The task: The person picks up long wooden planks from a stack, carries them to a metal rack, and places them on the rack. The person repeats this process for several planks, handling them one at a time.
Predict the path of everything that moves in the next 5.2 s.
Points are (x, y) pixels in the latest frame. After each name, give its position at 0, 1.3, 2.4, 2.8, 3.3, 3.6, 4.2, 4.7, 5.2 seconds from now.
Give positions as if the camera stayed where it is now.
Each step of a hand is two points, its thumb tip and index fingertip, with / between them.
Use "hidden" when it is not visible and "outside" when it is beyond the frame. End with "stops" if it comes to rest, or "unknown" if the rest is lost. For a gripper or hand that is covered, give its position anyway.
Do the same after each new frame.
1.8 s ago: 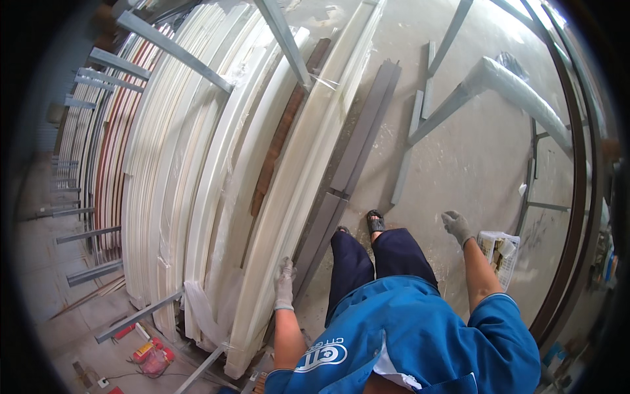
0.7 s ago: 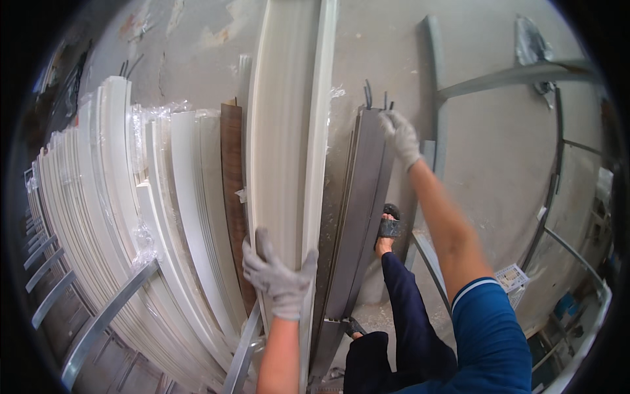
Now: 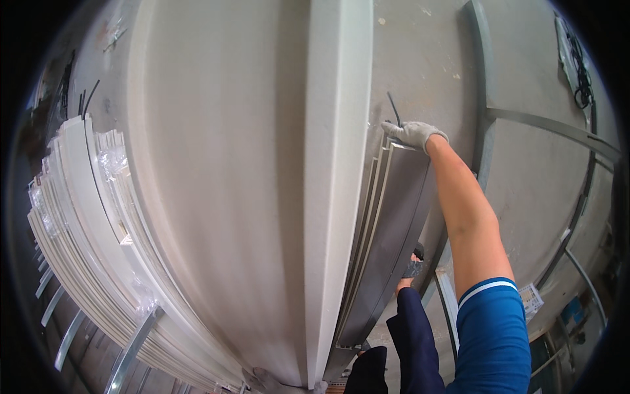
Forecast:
left hand: (319, 378)/(260, 373) (336, 365)/(268, 353) (307, 322)/(257, 285) (291, 342)/(271, 320) (344, 366)/(326, 338) (435, 368)/(418, 330) (548, 255)/(493, 201) unknown
right hand: (384, 126)/(402, 135) (441, 162)/(430, 145) outside/(434, 381) unknown

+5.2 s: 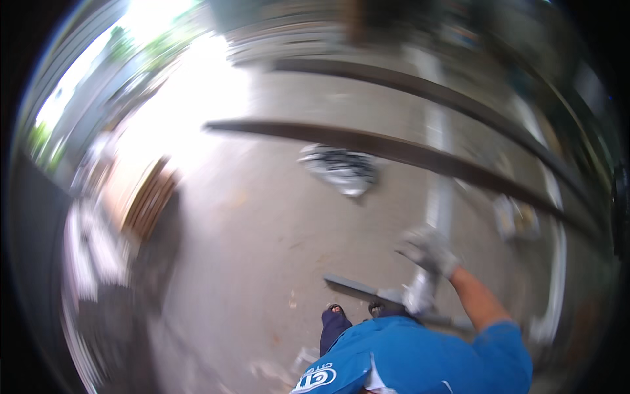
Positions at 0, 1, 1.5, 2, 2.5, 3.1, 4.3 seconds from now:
left hand: (314, 356)/(316, 358) (425, 242)/(420, 235) (547, 289)/(554, 280) (535, 307)/(523, 288) (510, 295)/(503, 289) (568, 303)/(566, 304) unknown
right hand: (400, 252)/(405, 249) (547, 305)/(554, 310) (541, 341)/(547, 341) outside outside (552, 370)/(551, 369) (569, 319)/(568, 319)

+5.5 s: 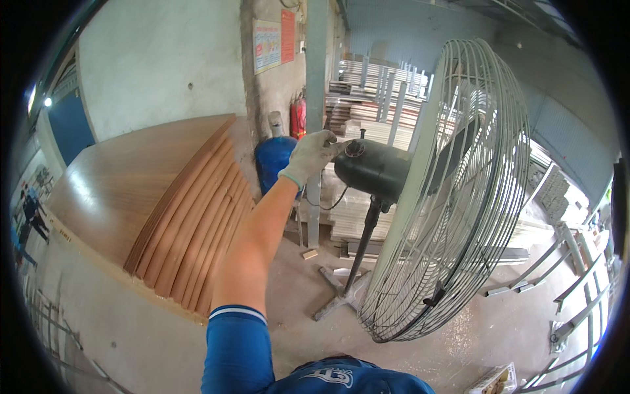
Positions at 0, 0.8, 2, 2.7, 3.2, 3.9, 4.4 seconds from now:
left hand: (341, 148)/(331, 141) (355, 153)/(360, 143) (359, 343)/(354, 345) (558, 337)/(561, 316) (558, 367)/(562, 347) outside unknown
right hand: (400, 372)/(399, 374) outside outside outside outside unknown

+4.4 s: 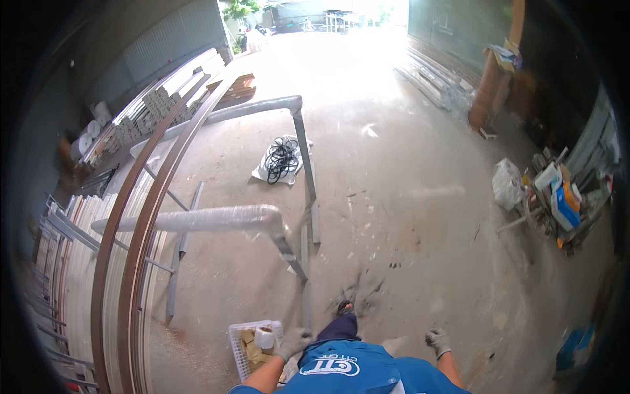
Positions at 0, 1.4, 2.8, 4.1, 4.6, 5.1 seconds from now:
left hand: (317, 340)/(312, 336) (349, 99)/(347, 103) (271, 91)/(270, 94) (224, 67)/(225, 68) (207, 73)/(207, 75) (199, 75)/(199, 76)
right hand: (426, 334)/(426, 334) (389, 157)/(390, 161) (309, 80)/(311, 81) (223, 66)/(224, 69) (208, 72)/(209, 74) (199, 73)/(199, 75)

